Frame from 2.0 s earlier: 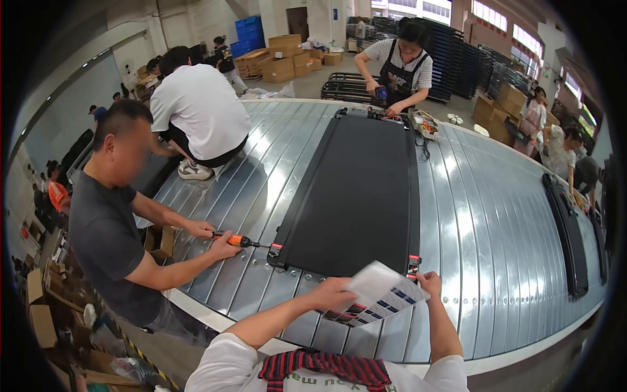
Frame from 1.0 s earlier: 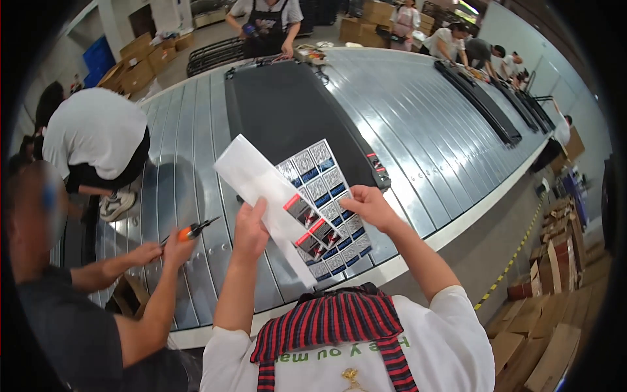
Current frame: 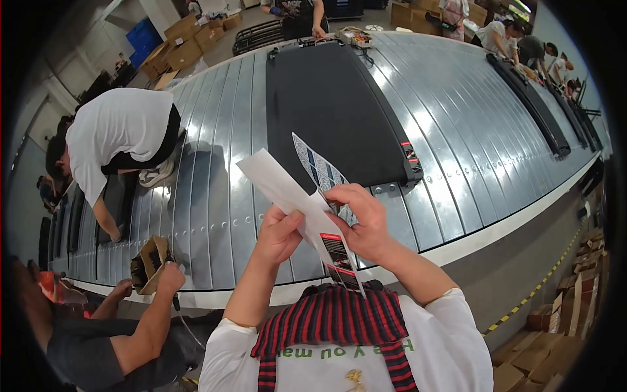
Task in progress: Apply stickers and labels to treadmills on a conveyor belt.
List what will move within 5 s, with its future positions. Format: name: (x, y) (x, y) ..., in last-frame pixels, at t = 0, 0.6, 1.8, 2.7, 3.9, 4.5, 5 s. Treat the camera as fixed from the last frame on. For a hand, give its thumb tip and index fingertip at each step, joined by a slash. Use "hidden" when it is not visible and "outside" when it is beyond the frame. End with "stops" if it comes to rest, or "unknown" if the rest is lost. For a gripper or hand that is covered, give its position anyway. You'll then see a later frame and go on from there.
bunch of sticker sheets: (312, 211) (313, 226) (246, 225) (321, 206) (339, 236) (317, 253) (320, 266)
blue and white QR sticker: hidden hidden hidden (296, 222) (357, 172) (369, 187) (353, 196)
left hand: (293, 215)/(304, 196) (303, 241)/(309, 221) (241, 230)/(248, 212) (309, 199)/(300, 192) (323, 238)/(320, 234) (323, 236)/(325, 233) (329, 254)/(329, 253)
right hand: (327, 215)/(329, 195) (329, 232)/(332, 218) (259, 221)/(256, 211) (318, 229)/(314, 218) (364, 199)/(363, 179) (375, 188)/(376, 190) (360, 197)/(362, 199)

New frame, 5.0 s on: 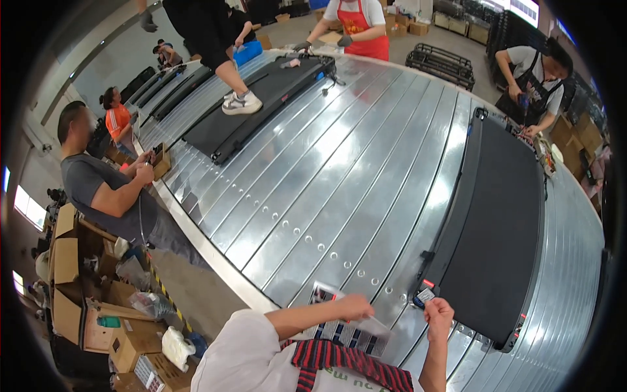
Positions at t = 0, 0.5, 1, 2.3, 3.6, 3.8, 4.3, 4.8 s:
bunch of sticker sheets: (348, 321) (330, 340) (326, 335) (391, 380) (404, 323) (418, 313) (428, 304) (431, 306)
blue and white QR sticker: (424, 296) (416, 310) (415, 325) (443, 322) (457, 297) (445, 290) (436, 287) (440, 292)
left hand: (363, 319)/(364, 318) (342, 341)/(343, 338) (327, 327)/(339, 325) (393, 378)/(401, 376) (414, 314)/(421, 314) (428, 305)/(431, 306) (438, 298)/(439, 300) (441, 301)/(443, 302)
right hand: (428, 302)/(428, 304) (399, 332)/(400, 334) (380, 348)/(381, 350) (469, 376)/(468, 378) (477, 301)/(475, 304) (472, 290)/(471, 292) (466, 282)/(466, 284) (469, 286)/(468, 289)

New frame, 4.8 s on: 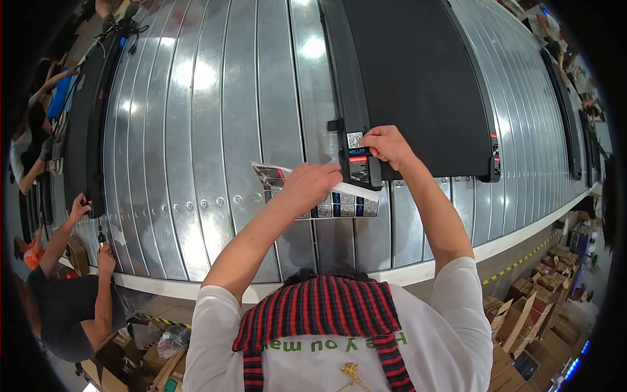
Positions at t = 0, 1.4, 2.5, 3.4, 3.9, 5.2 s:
bunch of sticker sheets: (318, 195) (353, 184) hidden (359, 346) (462, 312) (493, 249)
blue and white QR sticker: (357, 144) (370, 140) hidden (473, 125) stops
left hand: (329, 183)/(333, 182) (366, 169)/(367, 168) (387, 310)/(397, 304) (335, 347)/(345, 344) (439, 320)/(446, 312) (484, 268)/(471, 245)
right hand: (362, 141)/(363, 144) (386, 136)/(391, 136) (445, 147)/(445, 130) (354, 264)/(350, 253) (422, 241)/(421, 236) (528, 207)/(528, 188)

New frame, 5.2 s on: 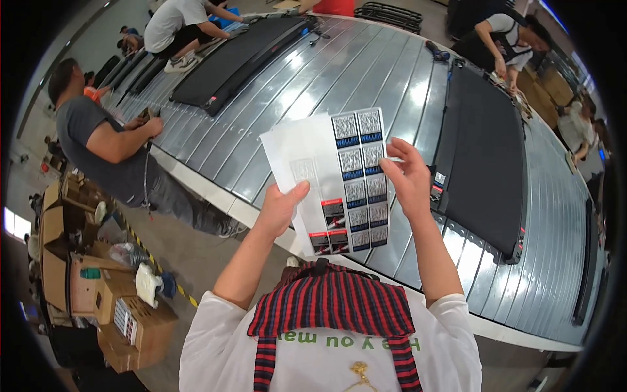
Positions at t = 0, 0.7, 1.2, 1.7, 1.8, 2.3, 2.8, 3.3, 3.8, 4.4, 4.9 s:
bunch of sticker sheets: (328, 183) (340, 188) (344, 209) (347, 223) (347, 223) (331, 214) (272, 169) (243, 206) (267, 217) (414, 238) (407, 236)
blue and white QR sticker: hidden hidden hidden hidden hidden (388, 177) (251, 170) (226, 224) (370, 149) (458, 181) (420, 193)
left hand: (305, 184)/(310, 172) (328, 193)/(331, 181) (336, 214)/(344, 200) (337, 230)/(347, 212) (339, 232)/(349, 213) (312, 215)/(317, 197) (263, 149)/(271, 143) (237, 212)/(246, 199) (250, 212)/(260, 201) (394, 231)/(392, 219) (389, 240)/(390, 232)
right hand: (386, 162)/(390, 147) (373, 177)/(376, 163) (360, 197)/(357, 187) (363, 210)/(361, 203) (363, 209)/(361, 201) (391, 190)/(387, 189) (263, 181)/(260, 169) (228, 222)/(217, 215) (333, 216)/(378, 165) (450, 221)/(457, 194) (427, 242)/(427, 202)

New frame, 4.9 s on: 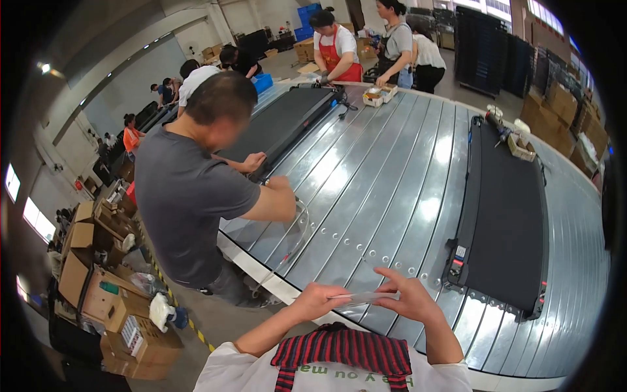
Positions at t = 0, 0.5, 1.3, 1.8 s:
bunch of sticker sheets: (361, 299) (379, 287) (333, 286) (321, 291)
blue and white QR sticker: (371, 263) (387, 263) (363, 238) (351, 242)
left hand: (347, 301)/(350, 295) (368, 290)/(368, 285) (316, 285)/(317, 283) (305, 289)/(308, 287)
right hand: (378, 305)/(378, 270) (392, 292)/(394, 267) (361, 271)/(368, 249) (351, 269)/(356, 254)

